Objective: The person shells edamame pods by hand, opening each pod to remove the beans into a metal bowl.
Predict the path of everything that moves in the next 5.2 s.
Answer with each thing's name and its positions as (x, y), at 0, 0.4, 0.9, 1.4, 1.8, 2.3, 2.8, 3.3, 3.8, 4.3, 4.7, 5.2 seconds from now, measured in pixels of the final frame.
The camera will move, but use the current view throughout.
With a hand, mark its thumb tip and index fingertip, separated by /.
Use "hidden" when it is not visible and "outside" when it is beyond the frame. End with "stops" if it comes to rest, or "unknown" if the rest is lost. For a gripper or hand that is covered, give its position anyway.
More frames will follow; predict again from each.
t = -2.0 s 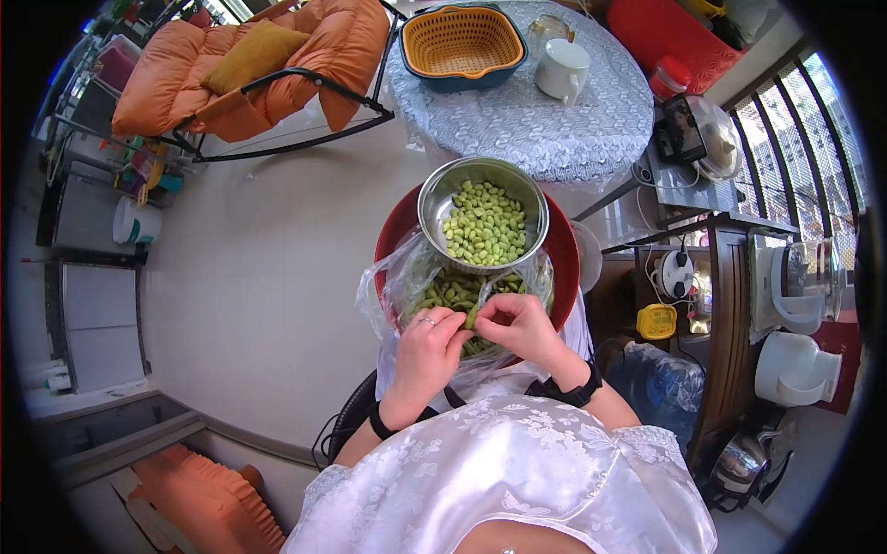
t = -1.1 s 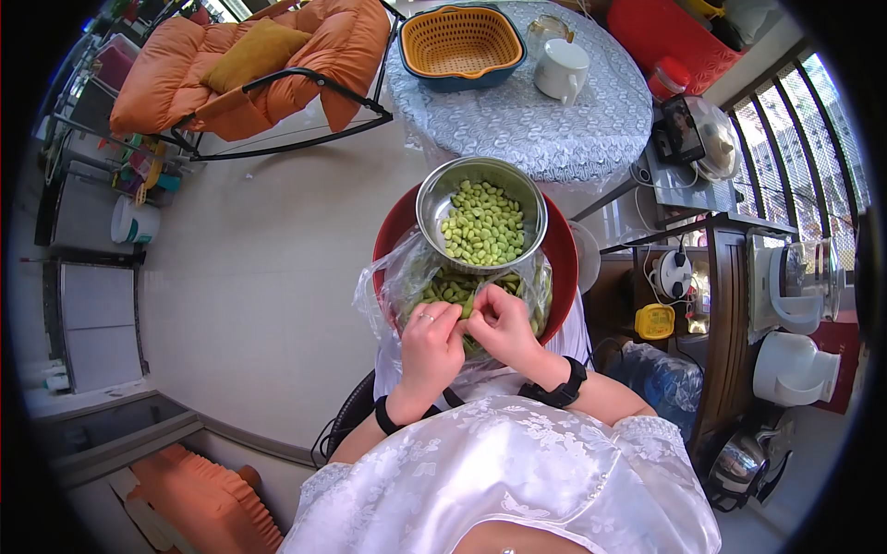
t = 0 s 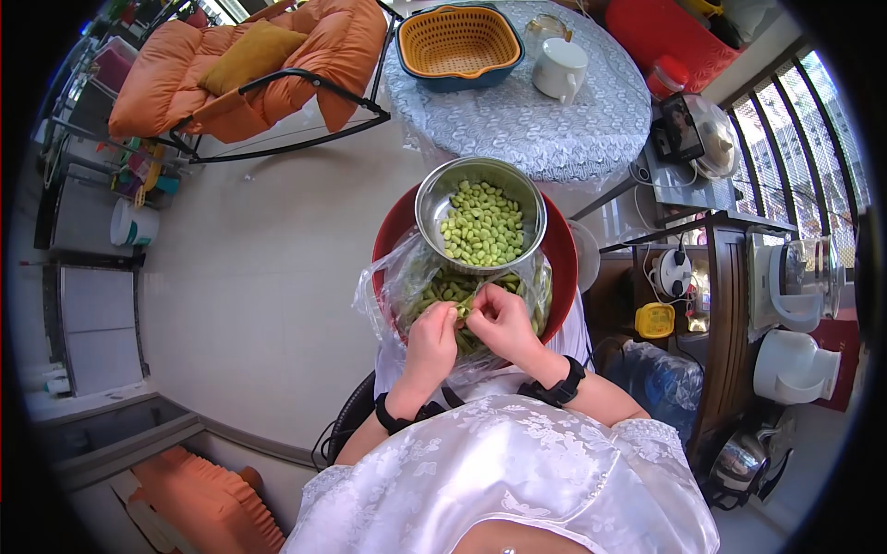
green edamame pod: (462, 312) (461, 318) (458, 311) (457, 312) (450, 301) (443, 300) (478, 317) (567, 279) hidden hidden hidden hidden
left hand: (451, 310)/(454, 306) (451, 313)/(456, 311) (453, 309)/(455, 305) (453, 314)/(457, 308) (449, 308)/(453, 304) (440, 303)/(447, 301) (473, 330)/(472, 320) (450, 332)/(451, 320) (436, 348)/(435, 337) (456, 321)/(453, 307) (468, 322)/(464, 308) (469, 322)/(465, 308)
right hand: (471, 312)/(478, 313) (473, 317)/(479, 317) (469, 318)/(470, 304) (483, 298)/(487, 285) (469, 314)/(464, 295) (466, 325)/(471, 316) (483, 329)/(481, 302) (590, 272)/(586, 275) (606, 257)/(610, 253) (491, 321)/(493, 307) (476, 316)/(473, 301) (481, 312)/(479, 300)

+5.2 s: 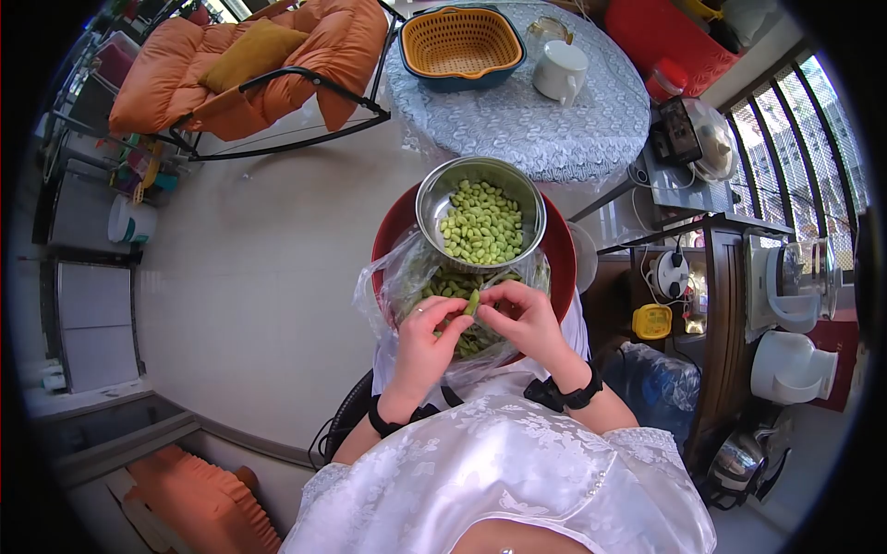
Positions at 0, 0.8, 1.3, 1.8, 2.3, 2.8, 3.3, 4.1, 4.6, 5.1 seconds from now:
green edamame pod: (471, 303) (474, 303) (474, 301) (471, 301) (467, 300) (469, 300) (459, 299) (468, 303) (468, 308) (471, 324)
left hand: (469, 320)/(465, 306) (468, 320)/(466, 303) (465, 318)/(465, 301) (462, 321)/(462, 305) (460, 315)/(458, 302) (464, 313)/(465, 308) (448, 304)/(450, 308) (460, 314)/(459, 312) (461, 318)/(464, 319) (460, 325)/(459, 324)
right hand: (481, 311)/(479, 298) (479, 311)/(485, 313) (475, 309)/(476, 304) (474, 309)/(472, 305) (469, 305)/(470, 304) (473, 308)/(473, 304) (464, 312)/(463, 309) (473, 310)/(472, 304) (475, 316)/(469, 309) (479, 329)/(477, 315)

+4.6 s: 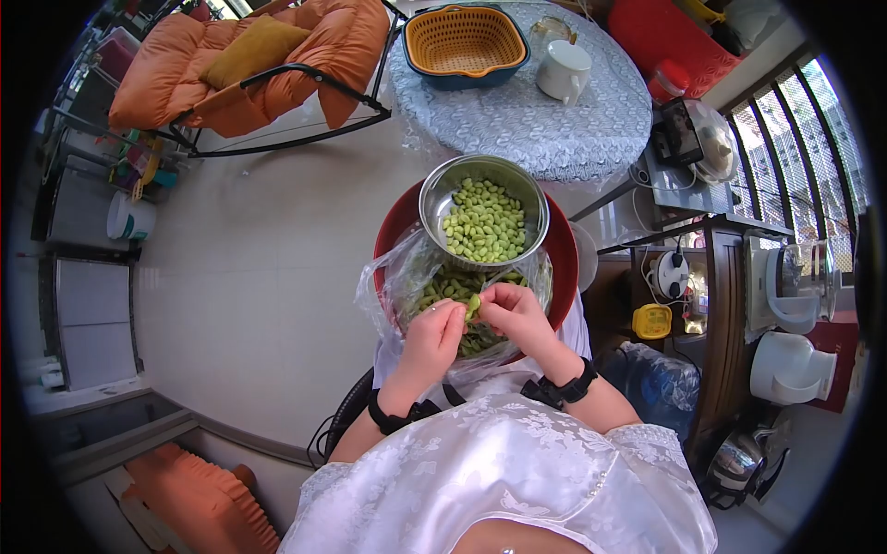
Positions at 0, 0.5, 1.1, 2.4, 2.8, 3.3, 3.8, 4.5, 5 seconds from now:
green edamame pod: (471, 306) (474, 322) (469, 328) (465, 306) (486, 319) (604, 243) hidden hidden hidden
left hand: (464, 316)/(467, 318) (463, 323)/(461, 322) (462, 323)/(465, 339) (466, 318)/(458, 313) (483, 334)/(475, 322) (440, 327)/(437, 307) (450, 333)/(442, 325) (470, 327)/(466, 313) (466, 324)/(462, 310)
right hand: (478, 314)/(471, 307) (482, 327)/(480, 313) (478, 316)/(478, 314) (510, 234)/(513, 211) (502, 314)/(500, 295) (612, 252)/(615, 249) (606, 254)/(610, 245) (484, 318)/(484, 312) (476, 317)/(479, 311)

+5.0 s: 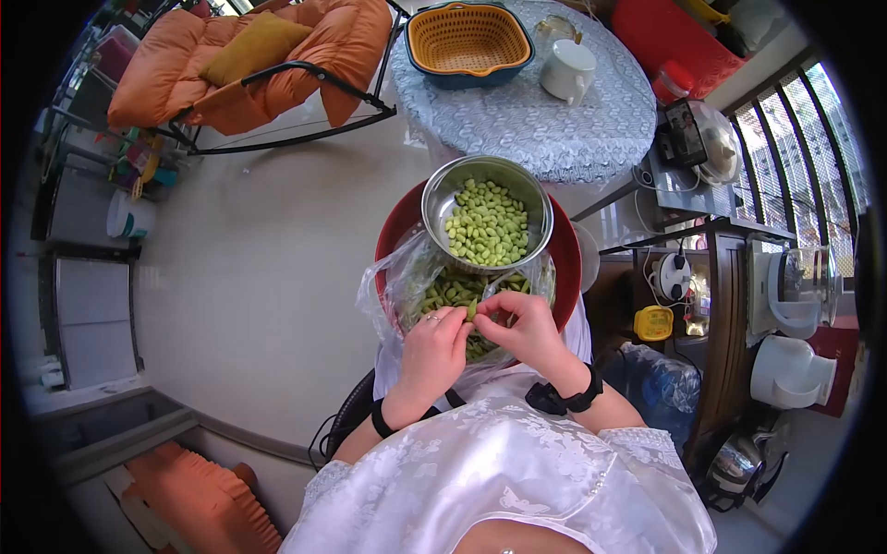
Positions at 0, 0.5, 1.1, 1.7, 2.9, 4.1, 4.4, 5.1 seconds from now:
left hand: (469, 328)/(465, 313) (464, 324)/(464, 308) (462, 328)/(466, 310) (464, 323)/(461, 311) (459, 316)/(461, 306) (455, 309)/(460, 313) stops
right hand: (479, 321)/(482, 314) (476, 315)/(480, 314) (476, 318)/(486, 316) (475, 316)/(480, 315) (472, 317)/(480, 317) (472, 318)/(476, 301) (472, 319)/(472, 300) (471, 316)/(467, 300)

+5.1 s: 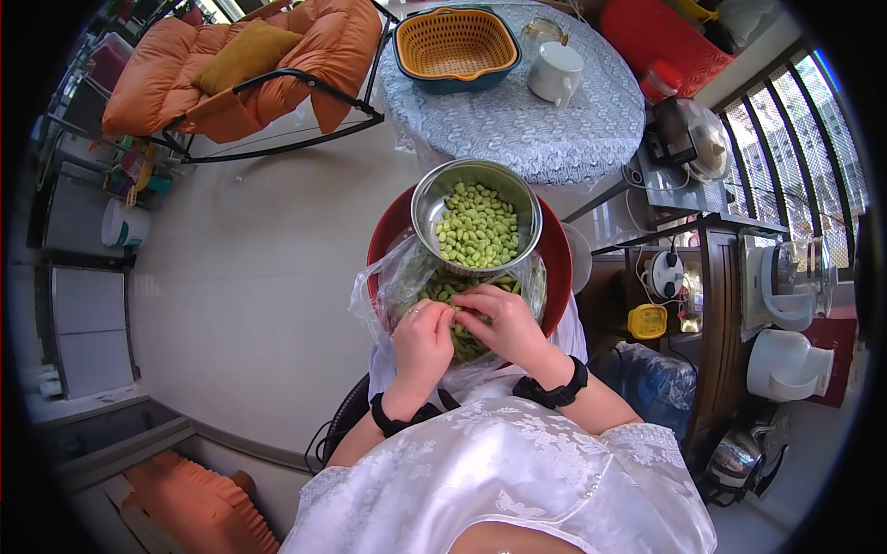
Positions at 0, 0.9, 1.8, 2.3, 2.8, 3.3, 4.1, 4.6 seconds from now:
green edamame pod: (455, 310) (464, 310) (457, 311) (457, 310) (464, 297) (469, 300) (465, 304) (467, 295)
right hand: (462, 318)/(458, 302) (475, 293)/(475, 280) (468, 319)/(466, 306) (491, 264)/(491, 250) (467, 314)/(470, 321) (470, 310)/(475, 317) (456, 313)/(465, 315) (464, 303)/(466, 301)

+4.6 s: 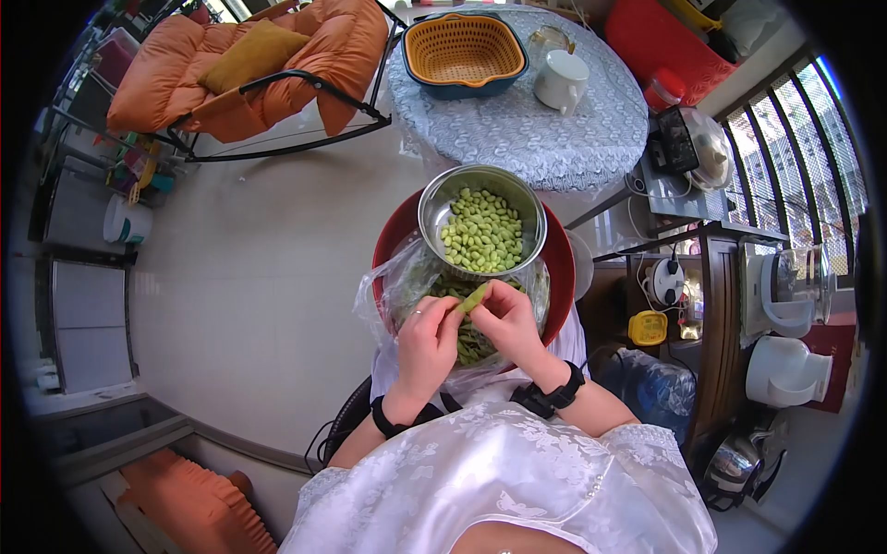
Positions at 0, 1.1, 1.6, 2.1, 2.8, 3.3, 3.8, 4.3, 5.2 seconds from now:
green edamame pod: (473, 299) (467, 312) (471, 316) (463, 315) (466, 318) (470, 311) (461, 314) (461, 329) (459, 322)
left hand: (454, 314)/(456, 303) (460, 323)/(460, 312) (458, 325)/(459, 315) (453, 319)/(452, 312) (456, 325)/(456, 316) (463, 321)/(462, 314) (454, 319)/(452, 319) stops
right hand: (469, 307)/(471, 305) (472, 314)/(470, 302) (473, 318)/(464, 313) (470, 312)/(463, 307) (471, 314)/(463, 311) (476, 307)/(464, 304) (471, 319)/(467, 305) (473, 329)/(468, 316) (472, 317)/(471, 307)

